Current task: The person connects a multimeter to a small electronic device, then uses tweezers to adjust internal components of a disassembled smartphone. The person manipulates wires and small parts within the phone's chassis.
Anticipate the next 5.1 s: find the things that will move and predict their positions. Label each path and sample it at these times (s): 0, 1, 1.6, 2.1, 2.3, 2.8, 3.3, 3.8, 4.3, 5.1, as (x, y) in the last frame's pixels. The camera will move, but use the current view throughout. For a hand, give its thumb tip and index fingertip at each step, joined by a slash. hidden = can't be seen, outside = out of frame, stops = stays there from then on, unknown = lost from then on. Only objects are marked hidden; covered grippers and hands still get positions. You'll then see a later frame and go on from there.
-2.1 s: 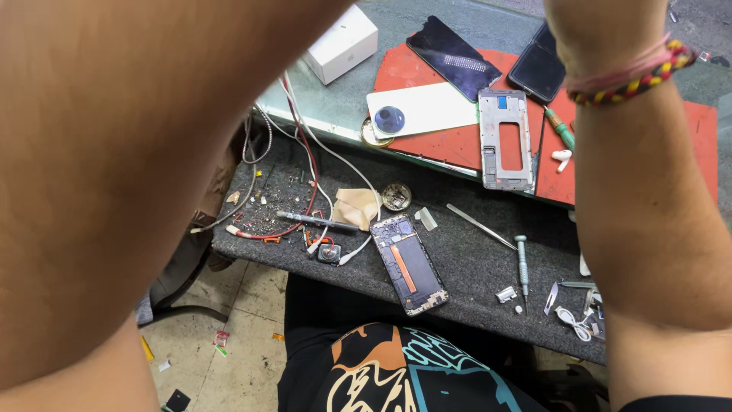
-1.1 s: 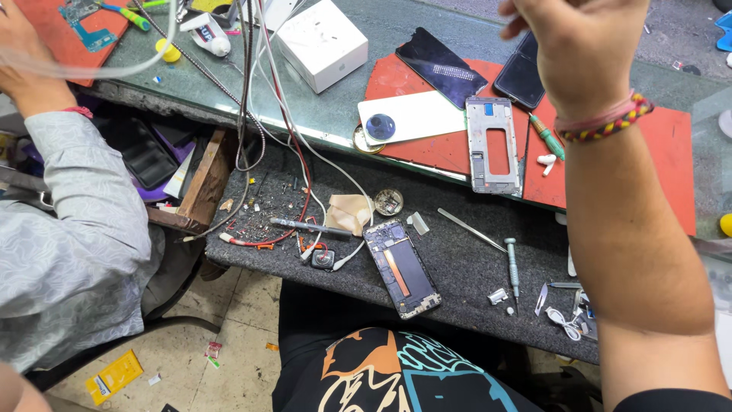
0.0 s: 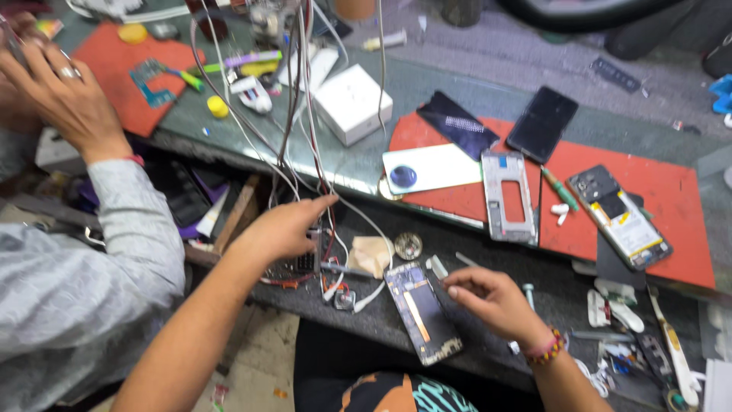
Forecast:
disassembled smartphone chassis with copper strip: (422, 312) (399, 286) (379, 278) (377, 265) (380, 268) (383, 273) (381, 270) (382, 266) (384, 265) (385, 258)
left hand: (311, 245)/(337, 194) (381, 302)/(368, 263) (345, 270)/(384, 254) (344, 277)/(385, 255) (354, 287)/(390, 260) (353, 297)/(390, 265) (353, 294)/(385, 263) (356, 289)/(382, 258) (356, 289)/(381, 258) (362, 296)/(384, 259)
right hand: (453, 293)/(446, 285) (432, 311)/(437, 285) (424, 327)/(422, 314) (416, 308)/(417, 303) (412, 299)/(412, 300) (417, 309)/(406, 302) (418, 315)/(415, 306) (427, 306)/(425, 307) (424, 313)/(424, 309) (413, 297)/(412, 292)

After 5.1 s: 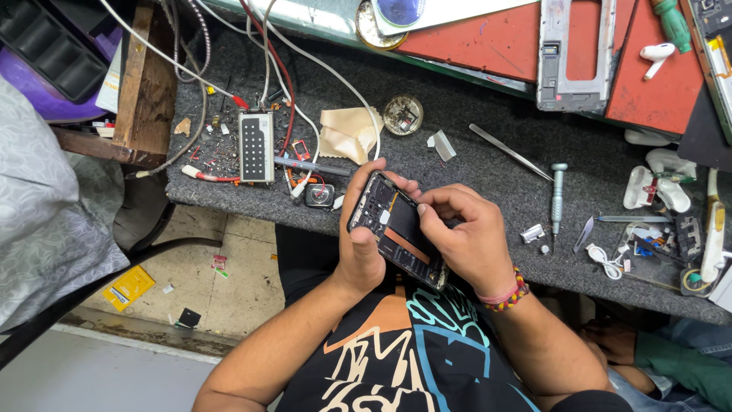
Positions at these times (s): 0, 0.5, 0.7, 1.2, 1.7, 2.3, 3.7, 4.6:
disassembled smartphone chassis with copper strip: (398, 230) (403, 230) (403, 230) (400, 235) (397, 245) (410, 257) (403, 255) (398, 264)
left hand: (356, 241)/(382, 161) (370, 246)/(388, 164) (368, 245)/(389, 163) (339, 230)/(394, 160) (311, 193)/(403, 159) (363, 194)/(426, 171) (363, 169)/(436, 174) (381, 174)/(439, 206)
right hand: (424, 209)/(422, 201) (432, 202)/(429, 205) (434, 202)/(430, 205) (513, 193)/(491, 215) (472, 208)/(473, 200) (445, 209)/(451, 192) (467, 197)/(459, 204) (423, 203)/(423, 191)

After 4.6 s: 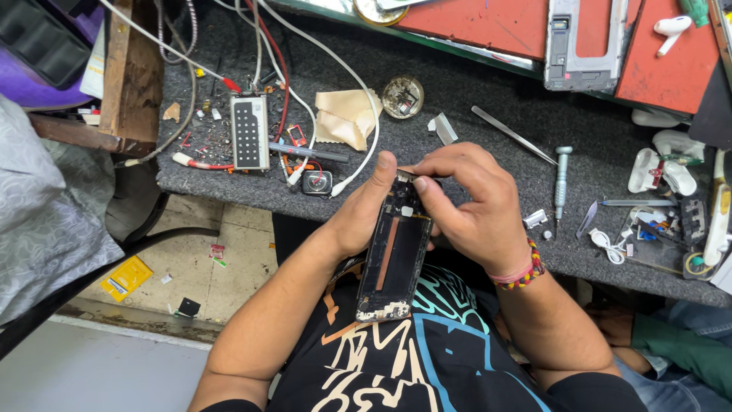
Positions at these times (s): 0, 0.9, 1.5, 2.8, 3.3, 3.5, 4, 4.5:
disassembled smartphone chassis with copper strip: (396, 247) (403, 257) (396, 261) (397, 269) (396, 266) (401, 266) (401, 268) (395, 270)
long metal tweezers: (514, 135) (548, 228) (463, 243) (482, 212) (487, 240) (499, 243) (470, 236) (458, 240)
left hand: (377, 153)/(438, 186) (393, 164)/(456, 185) (392, 168)/(456, 188) (398, 173)/(453, 186) (400, 170)/(459, 184) (402, 170)/(461, 187) (401, 172)/(447, 219) (402, 174)/(453, 196)
right hand: (422, 183)/(422, 171) (496, 202)/(515, 206) (427, 228)/(444, 228) (446, 218)/(459, 218) (445, 224)/(465, 232) (461, 224)/(477, 230) (425, 223)/(435, 193) (425, 209)/(431, 204)

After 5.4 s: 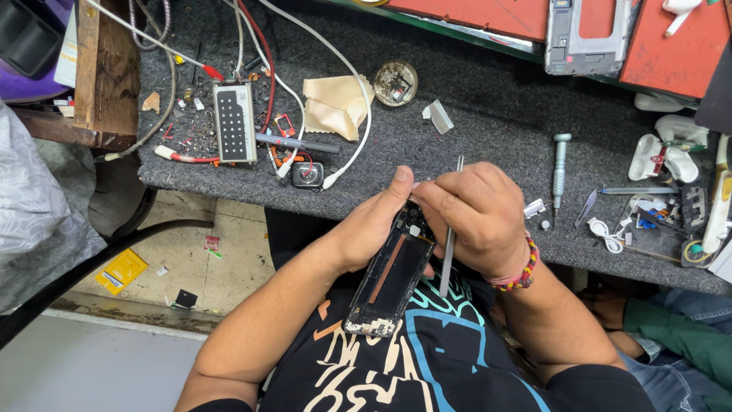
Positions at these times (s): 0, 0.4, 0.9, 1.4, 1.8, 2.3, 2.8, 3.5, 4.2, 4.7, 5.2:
disassembled smartphone chassis with copper strip: (393, 267) (395, 266) (394, 256) (404, 226) (409, 220) (408, 222) (410, 224) (412, 215) (404, 222) (408, 230) (410, 231)
long metal tweezers: (452, 229) (457, 236) (529, 251) (490, 264) (445, 272) (437, 270) (444, 276) (434, 294) (516, 301) (480, 252) (466, 253)
left hand: (398, 165)/(442, 218) (401, 168)/(447, 199) (387, 156)/(456, 179) (360, 155)/(426, 139) (360, 169)/(425, 141) (360, 173)/(426, 145) (363, 175)/(429, 146) (367, 196)/(422, 144) (350, 186)/(399, 141) (353, 170)/(400, 149) (356, 171)/(402, 151)
right hand: (421, 202)/(418, 186) (422, 212)/(430, 205) (510, 220)/(482, 229) (446, 252)/(466, 254) (400, 252)/(423, 260) (395, 253)/(416, 259) (403, 248)/(423, 259) (392, 247)/(401, 242) (503, 245)/(474, 251) (443, 226)/(462, 232) (430, 229)/(444, 233)

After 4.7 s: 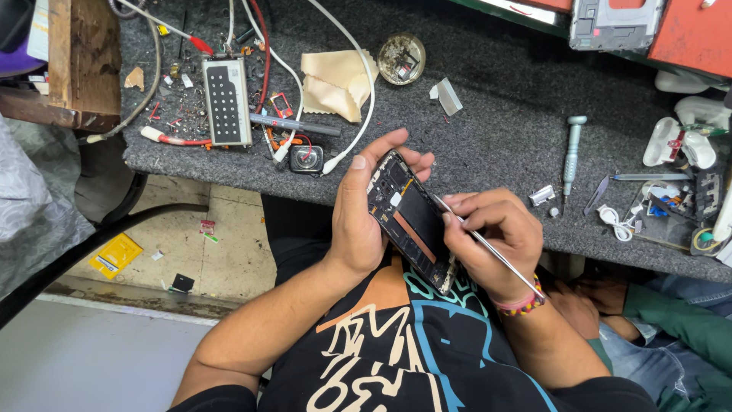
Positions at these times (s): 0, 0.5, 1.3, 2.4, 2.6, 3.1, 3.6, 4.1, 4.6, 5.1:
long metal tweezers: (485, 244) (470, 245) (470, 247) (464, 254) (462, 253) (461, 250) (463, 248) (460, 248) (455, 243) (479, 238)
right hand: (448, 216)/(468, 223) (434, 219)/(448, 224) (434, 219)/(455, 229) (428, 220)/(449, 231) (427, 221)/(448, 232) (426, 218)/(446, 230) (428, 218)/(449, 229) (426, 219)/(445, 230) (422, 215)/(438, 222) (443, 215)/(457, 213)

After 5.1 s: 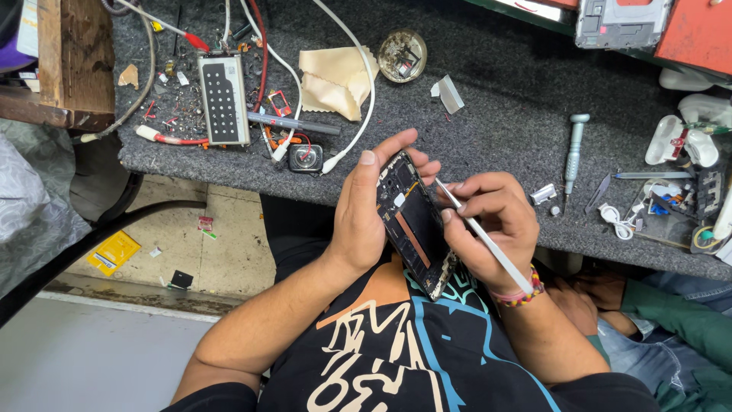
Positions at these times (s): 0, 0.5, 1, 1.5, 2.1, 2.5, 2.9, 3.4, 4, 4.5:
left hand: (362, 153)/(412, 134) (356, 162)/(412, 132) (353, 158)/(409, 131) (352, 156)/(408, 130) (356, 158)/(411, 132) (358, 160)/(411, 133) (360, 160)/(412, 132) (359, 158)/(413, 133) (360, 160)/(414, 137) (368, 162)/(423, 146)
right hand: (447, 213)/(461, 211) (452, 211)/(475, 192) (443, 207)/(450, 201) (447, 206)/(452, 196) (445, 204)/(449, 194) (441, 201)/(450, 189) (440, 201)/(450, 193) (442, 203)/(466, 215) stops

